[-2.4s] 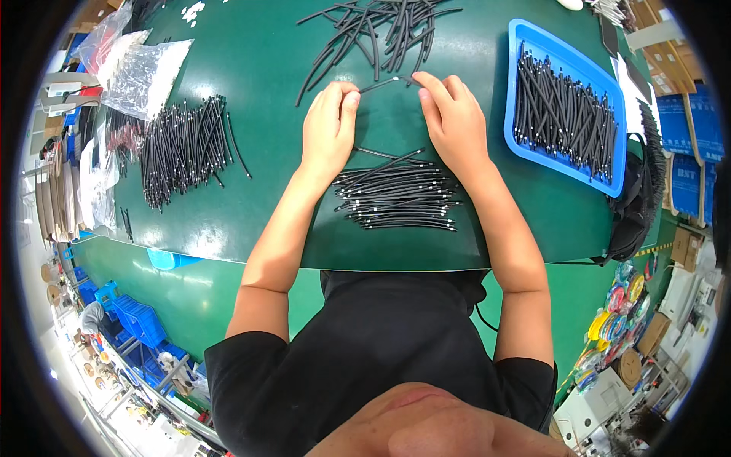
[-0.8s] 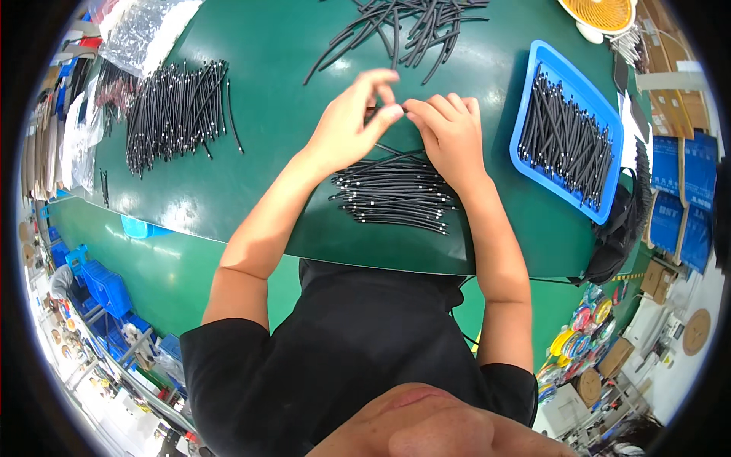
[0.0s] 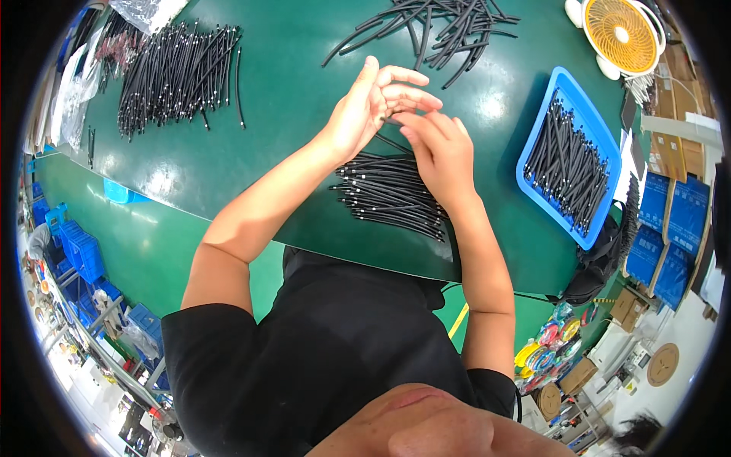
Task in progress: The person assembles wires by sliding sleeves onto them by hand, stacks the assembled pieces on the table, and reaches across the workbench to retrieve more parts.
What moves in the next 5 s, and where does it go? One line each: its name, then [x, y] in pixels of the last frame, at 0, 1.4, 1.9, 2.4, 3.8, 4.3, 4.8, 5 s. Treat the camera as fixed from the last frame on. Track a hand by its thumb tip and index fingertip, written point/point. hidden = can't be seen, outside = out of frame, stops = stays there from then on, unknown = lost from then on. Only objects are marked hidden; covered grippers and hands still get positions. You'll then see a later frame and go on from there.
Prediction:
black wire with metal tips: hidden [372, 78] [369, 81] [366, 80] [417, 112] [431, 102] [567, 136] hidden
black sleeve tube: hidden [448, 68] [429, 99] [449, 87] [420, 114] [434, 103] [567, 138] hidden
left hand: [367, 52]/[427, 80] [393, 81]/[390, 74] [395, 80]/[396, 71] [388, 78]/[389, 73] [346, 46]/[411, 70] [378, 60]/[409, 71] [414, 140]/[420, 128] [413, 119]/[411, 113]
right hand: [400, 132]/[397, 121] [440, 75]/[444, 59] [430, 99]/[426, 92] [429, 87]/[429, 72] [395, 115]/[392, 108] [403, 107]/[407, 100] [565, 118]/[571, 123] [474, 87]/[488, 84]

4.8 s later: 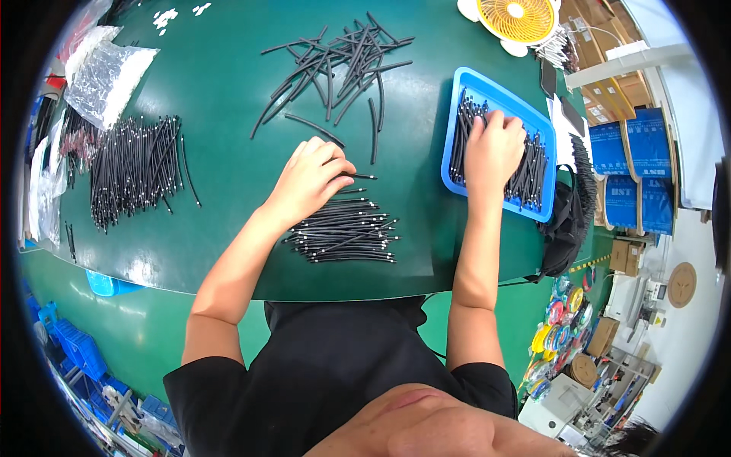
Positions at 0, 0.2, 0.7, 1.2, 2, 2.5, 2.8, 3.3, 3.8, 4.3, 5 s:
black wire with metal tips: [336, 174] [324, 156] [291, 143] [295, 143] [349, 146] [349, 148] [350, 147] [500, 135] [495, 140] hidden hidden
black sleeve tube: [373, 129] [373, 129] [359, 129] [358, 135] [341, 149] [340, 150] [338, 151] [500, 138] [495, 143] hidden hidden
black wire with metal tips: hidden hidden hidden hidden hidden hidden hidden hidden [309, 185] [310, 178] [285, 142]
black sleeve tube: [382, 101] [382, 101] [382, 101] [382, 101] [382, 101] [382, 101] [382, 101] [382, 101] [382, 101] [378, 103] [351, 136]
left hand: [347, 181]/[348, 169] [340, 163]/[337, 158] [316, 136]/[313, 131] [319, 139]/[317, 136] [285, 123]/[344, 120] [294, 128]/[348, 125] unknown
right hand: [478, 113]/[485, 115] [387, 116]/[399, 110] [351, 130]/[348, 121] [340, 135]/[343, 129] [325, 156]/[328, 149] [324, 159]/[330, 151] [323, 159]/[327, 151] [491, 115]/[499, 115] [487, 124]/[495, 122] [378, 109]/[386, 85] [347, 139]/[349, 128]

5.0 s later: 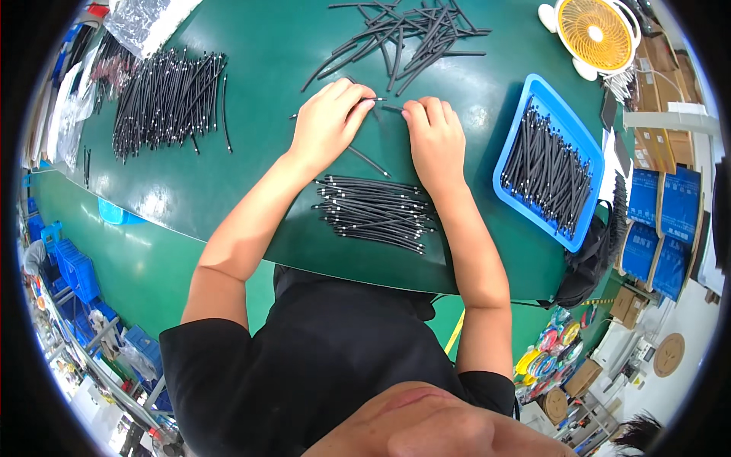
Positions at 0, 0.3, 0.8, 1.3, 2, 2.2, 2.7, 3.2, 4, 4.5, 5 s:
black wire with metal tips: [338, 103] [340, 103] [348, 107] [369, 89] [406, 122] [409, 122] [545, 140] hidden hidden hidden hidden
black sleeve tube: [413, 113] [422, 109] [426, 114] [412, 107] [407, 124] [410, 124] [541, 143] hidden hidden hidden hidden
black wire with metal tips: [356, 153] [356, 153] [356, 153] [356, 153] [356, 153] [356, 153] [385, 166] [384, 161] [351, 120] [380, 106] [403, 130]
black sleeve tube: [376, 118] [376, 118] [376, 118] [376, 118] [376, 118] [376, 118] [376, 118] [365, 115] [393, 112] [378, 121] [368, 133]
left hand: [372, 103]/[371, 96] [373, 104]/[372, 96] [378, 109]/[376, 103] [330, 59]/[349, 51] [352, 97]/[415, 99] [359, 100]/[414, 94] [406, 180]/[406, 164] [401, 166]/[398, 158] [379, 114]/[383, 106] [337, 69]/[356, 67] [346, 79]/[410, 98]
right hand: [404, 115]/[409, 104] [405, 114]/[403, 99] [404, 117]/[400, 104] [411, 113]/[408, 102] [391, 131]/[382, 118] [394, 129]/[388, 116] [534, 117]/[552, 112] [399, 109]/[403, 96] [410, 111]/[410, 105] [400, 116]/[402, 109] [381, 132]/[381, 124]

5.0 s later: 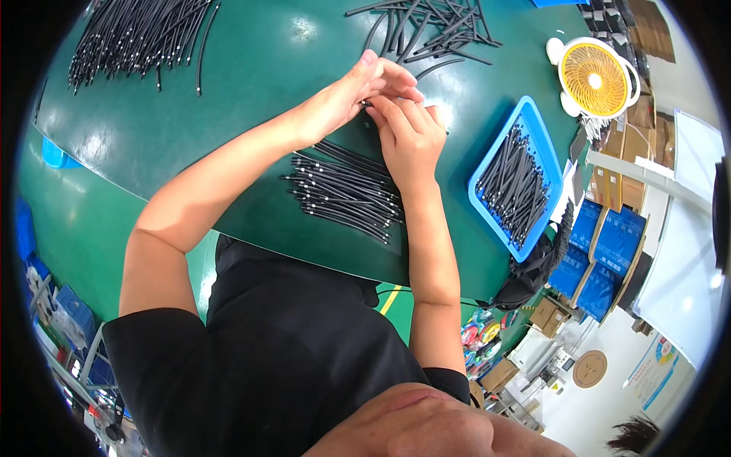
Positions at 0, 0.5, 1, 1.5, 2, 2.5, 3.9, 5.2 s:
black wire with metal tips: [405, 115] [405, 116] [507, 117] hidden hidden hidden hidden hidden
black sleeve tube: [409, 117] [408, 117] [514, 121] hidden hidden hidden hidden hidden
black wire with metal tips: hidden hidden hidden [353, 157] [337, 73] [332, 71] [397, 103] hidden
black sleeve tube: [437, 65] [437, 65] [437, 65] [444, 68] [433, 93] [426, 92] [407, 109] hidden
black wire with metal tips: hidden hidden hidden hidden [360, 131] [360, 131] [360, 131] [360, 107]
left hand: [366, 45]/[416, 84] [369, 48]/[415, 85] [391, 124]/[405, 91] [379, 166]/[379, 157] [376, 81]/[373, 74] [374, 75]/[372, 66] [364, 38]/[406, 71] [383, 130]/[379, 123]
right hand: [370, 109]/[375, 101] [368, 109]/[372, 103] [484, 107]/[489, 108] [428, 74]/[434, 61] [425, 95]/[431, 78] [407, 90]/[401, 75] [371, 99]/[376, 92] [397, 62]/[404, 47]

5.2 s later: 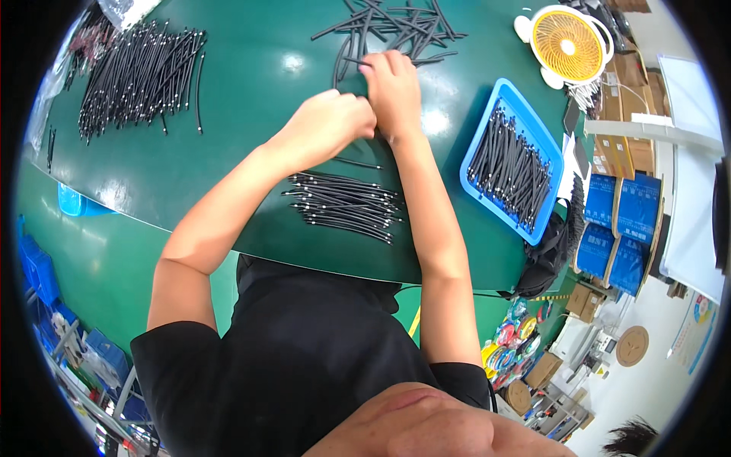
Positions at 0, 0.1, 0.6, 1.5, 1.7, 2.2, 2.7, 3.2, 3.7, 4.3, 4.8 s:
black wire with metal tips: [337, 120] [322, 91] [330, 91] [313, 100] [321, 106] [367, 110] [374, 112] [376, 114] [507, 135] hidden hidden
black sleeve tube: [379, 67] [399, 81] [408, 96] [381, 109] [378, 113] [379, 112] [376, 112] [378, 114] [507, 137] hidden hidden
black wire with metal tips: [340, 160] [340, 160] [340, 160] [340, 160] [340, 160] [340, 160] [340, 160] [340, 160] [336, 155] [302, 90] [307, 94]
left hand: [365, 137]/[359, 131] [348, 96]/[341, 95] [349, 93]/[347, 87] [336, 103]/[328, 104] [340, 107]/[336, 107] [317, 59]/[368, 81] [322, 62]/[377, 89] [332, 67]/[378, 90] [366, 171]/[368, 161] [332, 86]/[330, 75] [336, 92]/[339, 82]
right hand: [366, 73]/[368, 59] [377, 86]/[380, 71] [378, 94]/[380, 86] [358, 108]/[359, 103] [351, 113]/[352, 109] [352, 113]/[356, 104] [345, 119]/[348, 111] [344, 120]/[347, 111] [493, 118]/[509, 113] [399, 86]/[412, 74] [396, 95]/[402, 81]

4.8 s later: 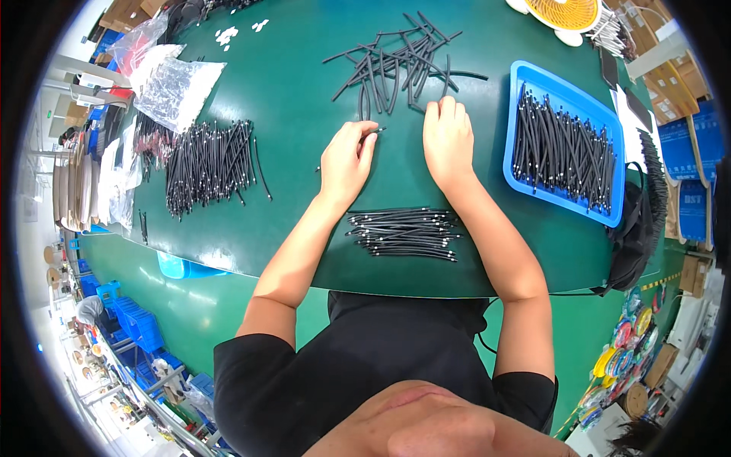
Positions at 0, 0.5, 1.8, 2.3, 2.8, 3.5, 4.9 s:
black wire with metal tips: [348, 146] [352, 145] [379, 139] [397, 150] [399, 152] [562, 144] hidden
black sleeve tube: [436, 115] [422, 130] [412, 132] [406, 148] [409, 149] [568, 146] hidden
bunch of black sleeve tubes: [397, 63] [397, 63] [397, 63] [397, 63] [397, 63] [397, 63] [415, 72]
left hand: [375, 136]/[374, 127] [380, 139]/[379, 130] [373, 137]/[367, 112] [320, 116]/[374, 119] [327, 116]/[380, 122] [326, 39]/[323, 29] [469, 60]/[473, 49]
right hand: [431, 120]/[431, 105] [401, 132]/[400, 124] [395, 146]/[392, 140] [380, 163]/[379, 158] [381, 166]/[381, 162] [559, 113]/[574, 102] [443, 81]/[449, 65]

